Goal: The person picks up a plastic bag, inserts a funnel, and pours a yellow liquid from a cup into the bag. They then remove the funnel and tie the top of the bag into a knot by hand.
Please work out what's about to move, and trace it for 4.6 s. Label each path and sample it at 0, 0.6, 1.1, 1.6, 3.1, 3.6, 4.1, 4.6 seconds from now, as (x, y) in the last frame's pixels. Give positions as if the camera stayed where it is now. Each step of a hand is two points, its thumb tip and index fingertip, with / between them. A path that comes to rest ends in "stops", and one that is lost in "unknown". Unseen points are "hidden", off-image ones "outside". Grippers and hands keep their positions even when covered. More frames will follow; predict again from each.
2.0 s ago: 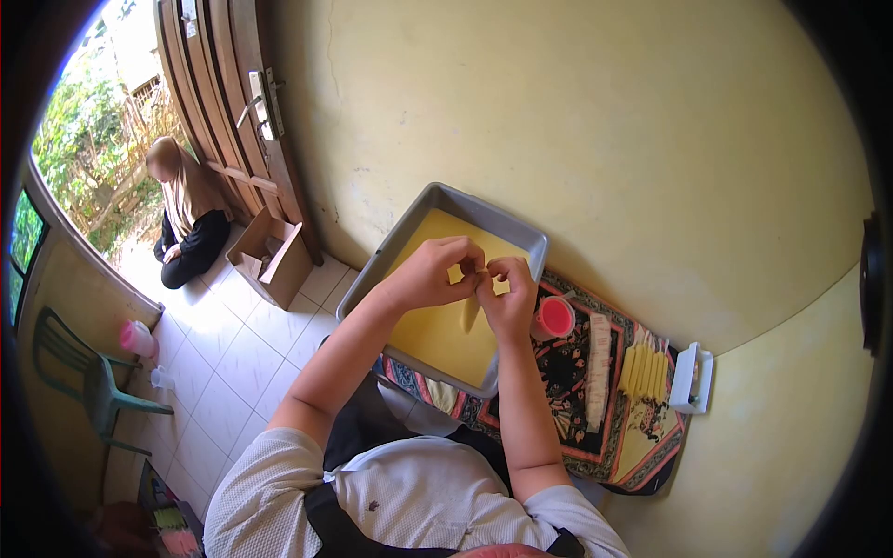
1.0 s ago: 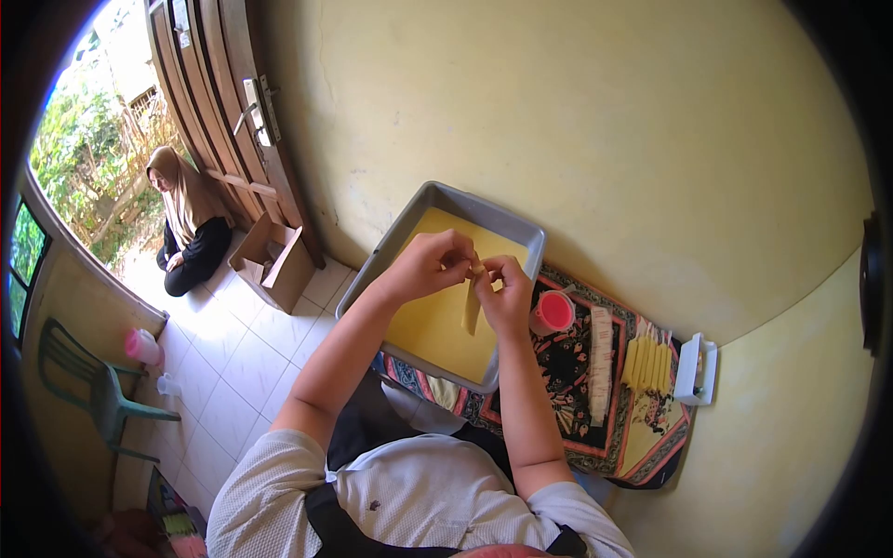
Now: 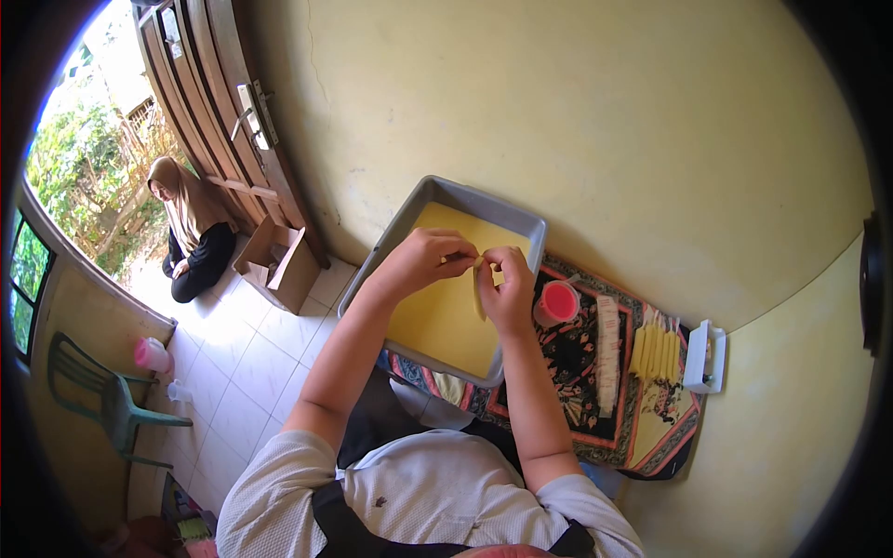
filled yellow plastic tube bag: (479, 292) (466, 290) (468, 295) (468, 290) (480, 290) (463, 287) (455, 289) (451, 294)
left hand: (470, 264)/(471, 255) (470, 262)/(467, 250) (474, 267)/(473, 258) (479, 260)/(473, 257) (481, 262)/(473, 246) (472, 246)/(483, 253) (466, 253)/(478, 261) (466, 268)/(469, 280)

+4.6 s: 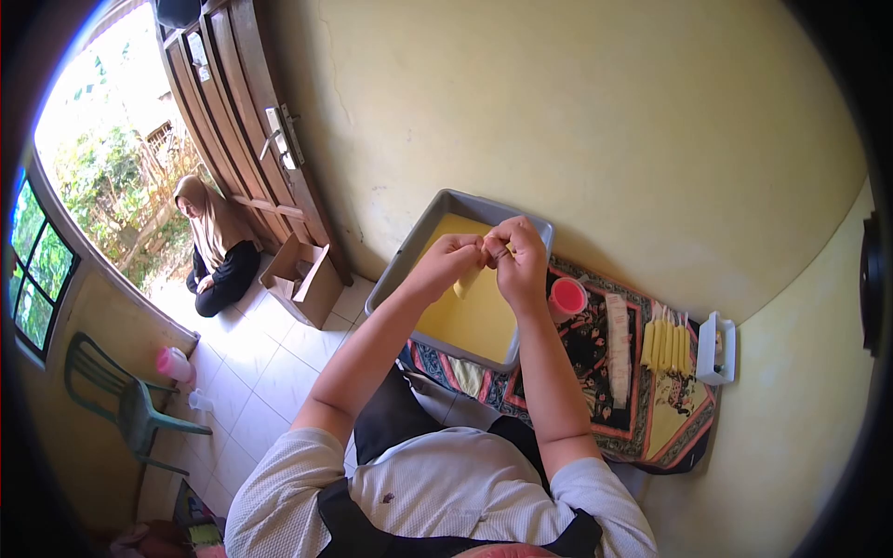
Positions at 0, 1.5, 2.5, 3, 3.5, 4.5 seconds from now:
filled yellow plastic tube bag: (466, 278) (473, 280) (456, 258) (452, 265) (499, 255) (647, 333)
left hand: (478, 255)/(481, 266) (477, 246)/(480, 262) (456, 277)/(445, 259) (452, 276)/(442, 262) (490, 284)/(500, 263) (635, 351)/(639, 347)
right hand: (489, 236)/(492, 243) (489, 230)/(491, 232) (496, 256)/(491, 229) (497, 256)/(500, 246) (498, 304)/(516, 263) (640, 358)/(646, 351)

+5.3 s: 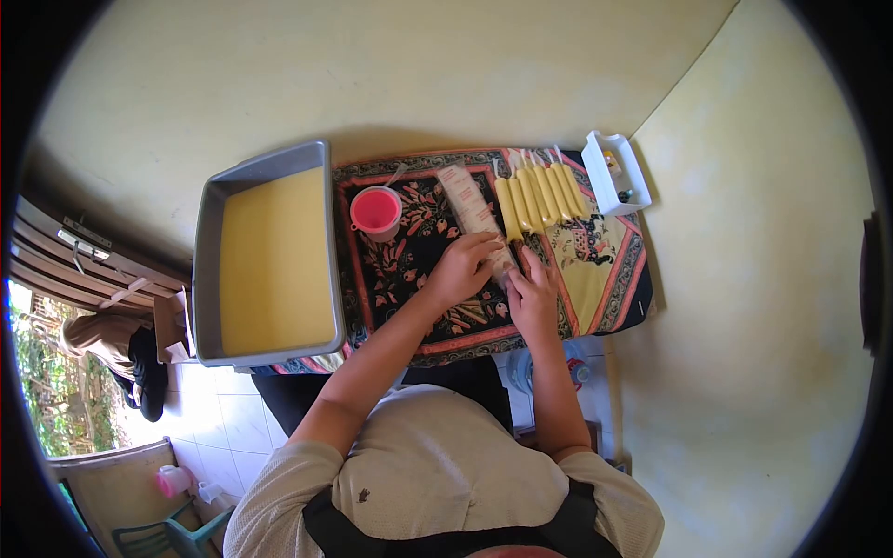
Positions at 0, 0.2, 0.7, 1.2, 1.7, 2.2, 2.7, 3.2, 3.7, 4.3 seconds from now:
empty clear plastic bag: hidden hidden (496, 265) (474, 266) (246, 197) (219, 225) (199, 251) (190, 271) (198, 284) (198, 304)
left hand: (489, 262)/(500, 244) (494, 269)/(501, 250) (501, 291)/(508, 268) (459, 320)/(462, 310) (217, 234)/(219, 227) (189, 251)/(181, 238) (160, 261)/(149, 245) (173, 264)/(160, 247) (191, 262)/(175, 246) (185, 265)/(169, 248)
right hand: (511, 284)/(510, 272) (509, 283)/(509, 274) (509, 269)/(518, 269) (502, 197)/(499, 194) (310, 164)/(298, 165) (272, 210)/(271, 202) (263, 254)/(258, 232) (348, 233)/(342, 217) (370, 243)/(372, 231) (375, 250)/(376, 237)

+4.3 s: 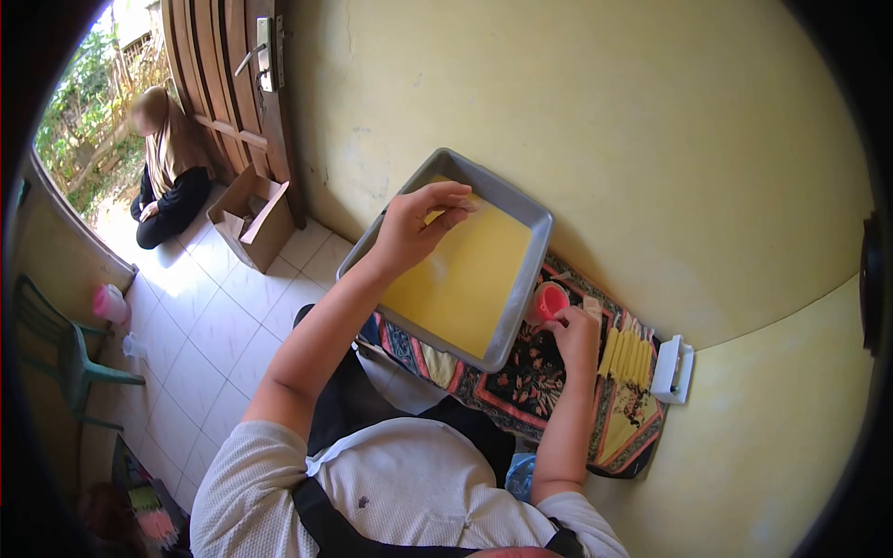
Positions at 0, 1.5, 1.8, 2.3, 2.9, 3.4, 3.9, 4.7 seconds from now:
pink plastic funnel: (553, 301) (521, 200) (521, 198) (522, 200) (523, 201) (519, 201) (512, 201) (507, 205)
right hand: (550, 324)/(559, 316) (518, 235)/(537, 223) (515, 235)/(535, 225) (519, 237)/(538, 228) (519, 238)/(538, 229) (512, 239)/(533, 230) (506, 239)/(526, 228) (505, 242)/(519, 232)

